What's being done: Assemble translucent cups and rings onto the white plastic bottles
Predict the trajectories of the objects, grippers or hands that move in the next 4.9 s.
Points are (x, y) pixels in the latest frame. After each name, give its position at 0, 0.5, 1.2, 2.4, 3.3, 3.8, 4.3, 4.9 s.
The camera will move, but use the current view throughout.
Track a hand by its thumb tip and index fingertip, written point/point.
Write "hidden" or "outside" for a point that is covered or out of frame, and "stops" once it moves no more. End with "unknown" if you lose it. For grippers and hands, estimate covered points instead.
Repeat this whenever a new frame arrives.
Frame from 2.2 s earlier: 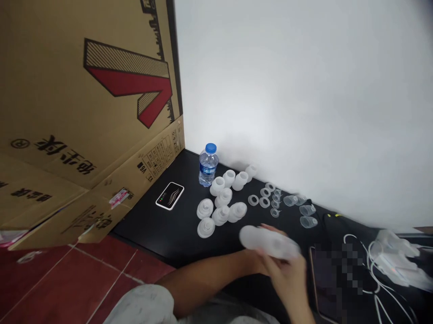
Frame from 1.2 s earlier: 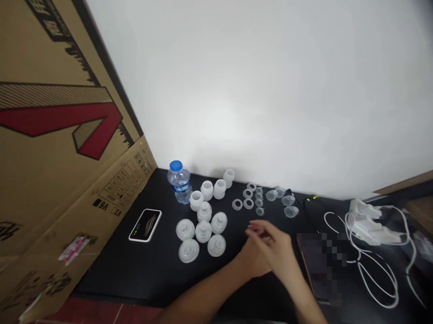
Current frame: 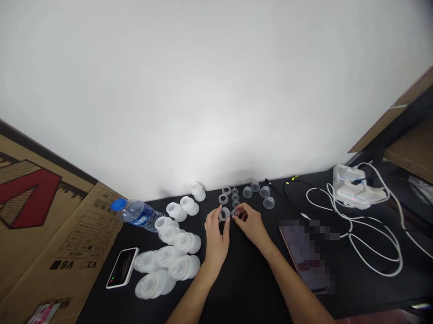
clear silicone nipple: (235, 213) (227, 211) (226, 212) (225, 210) (226, 209) (227, 209) (224, 212) (225, 212)
left hand: (225, 219)/(222, 206) (228, 219)/(220, 211) (227, 220)/(222, 213) (223, 215)/(223, 217) (223, 215)/(224, 217) (225, 216)/(225, 218) (221, 214)/(219, 210) (221, 215)/(225, 220)
right hand: (234, 216)/(235, 212) (230, 217)/(229, 204) (225, 221)/(227, 205) (230, 213)/(228, 209) (231, 213)/(231, 213) (231, 212)/(232, 214) (226, 217)/(228, 219) (228, 214)/(224, 207)

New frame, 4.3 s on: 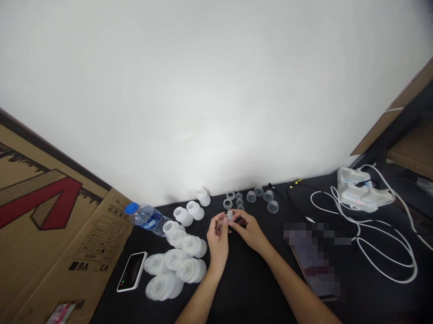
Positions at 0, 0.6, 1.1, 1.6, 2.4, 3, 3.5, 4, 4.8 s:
translucent screw ring: (230, 216) (231, 216) (231, 216) (231, 217) (230, 217) (240, 209) (239, 210) (229, 218) (223, 223)
clear silicone nipple: (229, 216) (229, 216) (229, 217) (229, 217) (228, 217) (237, 206) (236, 207) (226, 218) (221, 221)
translucent screw ring: hidden hidden hidden hidden hidden (221, 221) (236, 219) stops
left hand: (226, 218)/(224, 214) (226, 218)/(229, 224) (224, 217)/(228, 220) (224, 217)/(228, 216) (223, 218)/(226, 215) (216, 220)/(214, 215) (228, 222)/(227, 214) (222, 218)/(225, 217) (218, 218)/(224, 221)
right hand: (231, 221)/(233, 223) (232, 217)/(229, 211) (233, 216)/(229, 211) (232, 222)/(231, 211) (233, 222)/(230, 210) (241, 208)/(241, 206) (239, 209)/(241, 206) (230, 224)/(230, 213) (238, 214)/(234, 215)

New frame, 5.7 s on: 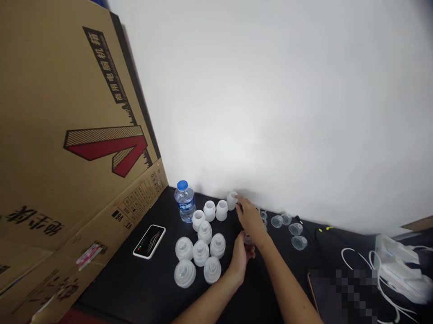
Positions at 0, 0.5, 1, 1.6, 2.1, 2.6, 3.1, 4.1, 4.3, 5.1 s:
white plastic bottle: (232, 201) (280, 215) (265, 253) (260, 254) (272, 241) (264, 238) (265, 238) (263, 240) (262, 240) (265, 245)
translucent screw ring: (248, 239) (255, 232) (250, 225) (255, 230) (279, 223) (277, 222) (278, 222) (282, 225) (280, 225) (281, 231)
clear silicone nipple: (252, 230) (253, 228) (245, 219) (253, 225) (283, 218) (280, 218) (282, 218) (285, 220) (284, 220) (286, 227)
left hand: (245, 230)/(251, 237) (253, 230)/(254, 232) (247, 227)/(248, 224) (253, 232)/(249, 226) (277, 258)/(266, 257) (256, 234)/(262, 251) (255, 234)/(266, 251) (253, 238)/(264, 246) (255, 241)/(263, 248) (256, 235)/(271, 254)
right hand: (238, 204)/(233, 198) (296, 215)/(293, 216) (259, 230)/(253, 232) (259, 229)/(252, 232) (289, 222)/(268, 223) (288, 222)/(267, 221) (288, 223)/(268, 219) (291, 225)/(271, 221) (289, 225)/(269, 220) (287, 230)/(269, 222)

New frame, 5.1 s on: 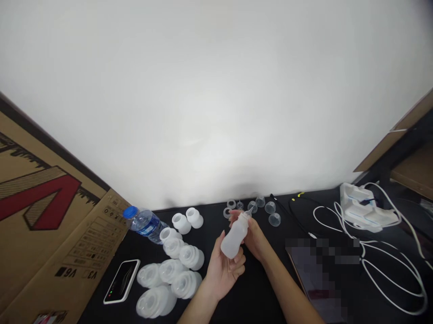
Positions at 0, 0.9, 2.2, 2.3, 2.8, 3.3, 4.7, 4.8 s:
translucent screw ring: (244, 219) (238, 217) (241, 214) (241, 214) (240, 214) (239, 214) (235, 222) (235, 222)
clear silicone nipple: (248, 213) (240, 211) (243, 208) (244, 209) (241, 207) (241, 208) (236, 216) (237, 216)
left hand: (225, 231)/(242, 244) (230, 239)/(238, 247) (230, 234)/(236, 239) (229, 233)/(236, 238) (227, 233)/(236, 238) (230, 234)/(236, 238) (226, 231)/(241, 242) (228, 231)/(241, 241)
right hand: (247, 217)/(234, 214) (242, 220)/(233, 211) (245, 215)/(244, 206) (247, 214)/(243, 206) (246, 213)/(241, 206) (244, 214)/(242, 206) (238, 220)/(231, 213) (238, 219)/(233, 214)

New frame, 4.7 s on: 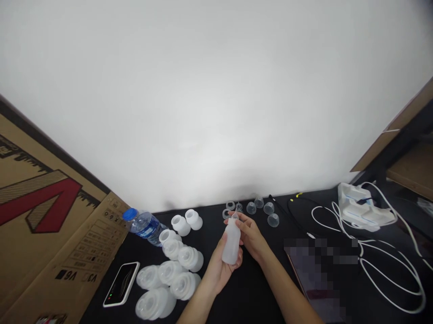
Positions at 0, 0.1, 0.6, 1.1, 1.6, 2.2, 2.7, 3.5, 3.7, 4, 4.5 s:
translucent screw ring: (233, 222) (234, 223) (230, 228) (227, 231) (229, 230) (226, 226) (230, 223) (237, 225) (234, 223) (230, 222) (230, 224)
clear silicone nipple: (235, 216) (235, 216) (231, 221) (226, 225) (227, 223) (225, 221) (230, 217) (237, 219) (235, 217) (230, 216) (230, 218)
translucent cup: (251, 208) (251, 208) (251, 208) (251, 208) (251, 208) (251, 208) (248, 212) (239, 217) (235, 215) (230, 215) (230, 217)
left hand: (225, 231)/(240, 242) (226, 232)/(240, 242) (228, 235)/(242, 244) (242, 242)/(241, 256) (235, 236)/(237, 235) (224, 231)/(232, 230) (226, 233)/(227, 226) (234, 234)/(234, 228) (230, 232)/(230, 225) (225, 232)/(225, 225) (224, 234)/(223, 230)
right hand: (236, 220)/(230, 214) (236, 220)/(231, 214) (233, 224)/(226, 216) (226, 231)/(224, 220) (237, 214)/(230, 216) (245, 214)/(245, 202) (249, 210)/(253, 206) (240, 213)/(237, 211) (236, 219)/(233, 210) (226, 233)/(230, 207) (226, 235)/(229, 209)

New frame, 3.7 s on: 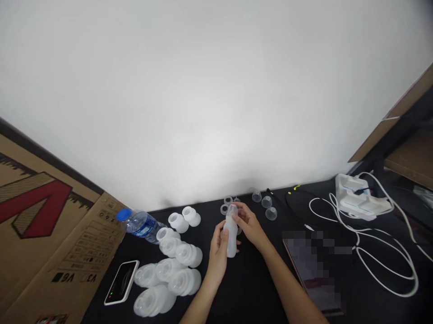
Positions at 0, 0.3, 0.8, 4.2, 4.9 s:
white plastic bottle: (231, 237) (228, 236) (228, 239) (190, 237) (190, 237)
translucent cup: (232, 211) (227, 211) (226, 212) (184, 233) (184, 233)
left hand: (227, 228)/(228, 221) (222, 227)/(223, 221) (221, 229)/(221, 225) (248, 242)/(250, 252) (240, 246)/(245, 235)
right hand: (233, 214)/(231, 205) (223, 229)/(227, 202) (223, 231)/(226, 205) (204, 246)/(198, 238) (238, 212)/(239, 212)

